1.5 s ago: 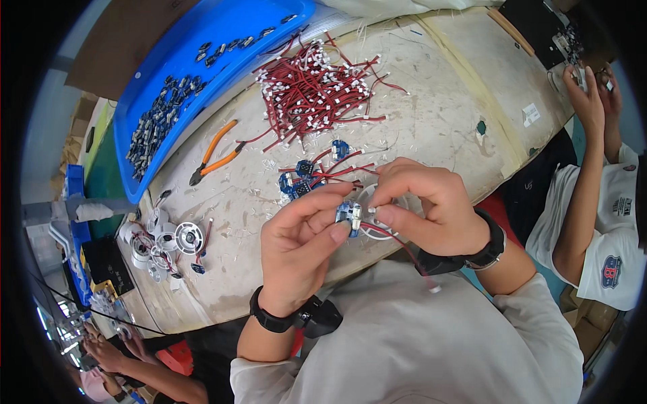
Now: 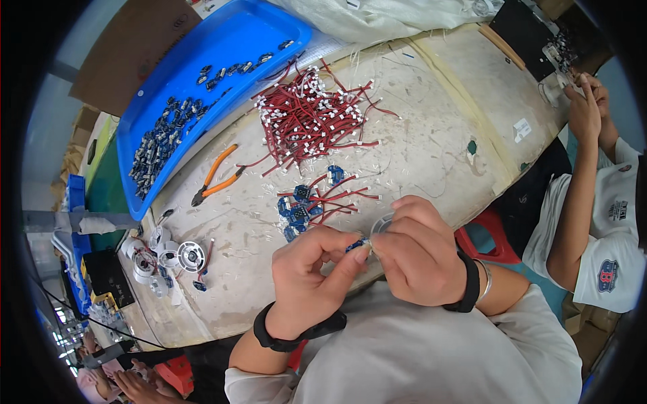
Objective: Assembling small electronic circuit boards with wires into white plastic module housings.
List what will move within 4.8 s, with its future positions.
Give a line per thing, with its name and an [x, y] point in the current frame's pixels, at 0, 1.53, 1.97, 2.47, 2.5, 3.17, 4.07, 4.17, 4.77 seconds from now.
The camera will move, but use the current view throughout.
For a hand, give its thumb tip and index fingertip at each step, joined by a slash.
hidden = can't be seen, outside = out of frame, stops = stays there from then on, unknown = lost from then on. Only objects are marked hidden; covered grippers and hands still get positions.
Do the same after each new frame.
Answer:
blue circuit board with red wire: [356, 245] hidden hidden hidden hidden [365, 282] hidden hidden [366, 294]
round white plastic housing: [384, 228] [328, 236] [325, 236] [320, 237] [319, 235] [341, 235] [309, 233] [297, 234] [314, 244]
left hand: [361, 252]/[356, 242] [353, 247]/[328, 204] [342, 238]/[321, 205] [334, 232]/[317, 205] [333, 232]/[315, 205] [342, 232]/[333, 200] [319, 235]/[299, 202] [270, 231]/[287, 199] [259, 262]/[315, 196]
right hand: [382, 250]/[381, 241] [341, 249]/[338, 228] [339, 248]/[336, 237] [344, 254]/[345, 248] [344, 254]/[345, 247] [358, 258]/[361, 221] [326, 258]/[319, 234] [333, 270]/[319, 251] [373, 264]/[352, 240]

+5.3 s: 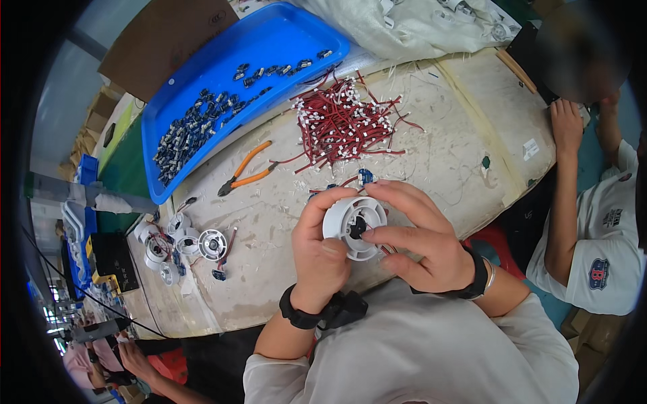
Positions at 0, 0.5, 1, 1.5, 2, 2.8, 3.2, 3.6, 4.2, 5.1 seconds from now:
blue circuit board with red wire: [398, 272] [398, 266] [406, 270] [412, 273] [404, 281] [410, 289] [217, 276] [224, 275] hidden hidden
round white plastic housing: [355, 228] [358, 229] [363, 235] [403, 215] [387, 221] [400, 231] [185, 256] [203, 247] [199, 246] [191, 243]
round white plastic housing: hidden hidden hidden hidden [377, 90] [377, 90] [377, 90] [377, 90] [366, 87] [348, 84]
left hand: [330, 243]/[346, 190] [335, 246]/[350, 191] [368, 264]/[355, 196] [411, 242]/[390, 204] [396, 227]/[384, 206] [405, 235]/[395, 217] [161, 254]/[173, 234] [204, 243]/[196, 235] [221, 214]/[196, 177] [351, 99]/[341, 74]
right hand: [382, 263]/[371, 237] [390, 261]/[376, 232] [379, 236]/[378, 221] [417, 224]/[418, 214] [403, 216]/[398, 207] [424, 220]/[418, 215] [395, 241]/[390, 226] [402, 229]/[398, 215] [399, 70]/[415, 51] [416, 82]/[417, 64]

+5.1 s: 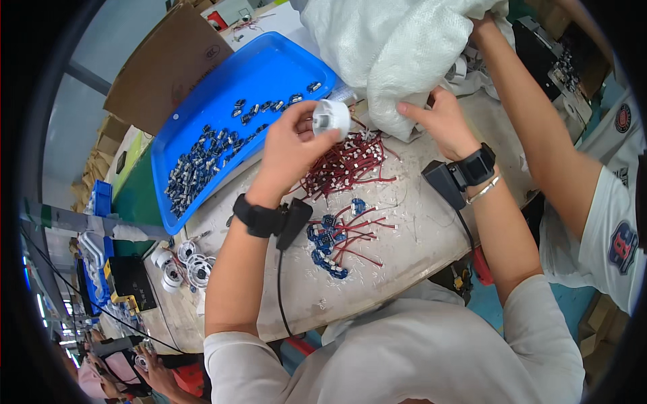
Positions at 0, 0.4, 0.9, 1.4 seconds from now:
round white plastic housing: [331, 119] [312, 215] [350, 258] [417, 229]
left hand: [335, 134]/[326, 107] [305, 241]/[303, 184] [359, 289]/[342, 233] [312, 237]/[305, 222]
right hand: [400, 106]/[402, 86] [427, 155]/[427, 143] [366, 242]/[359, 234] [423, 214]/[420, 208]

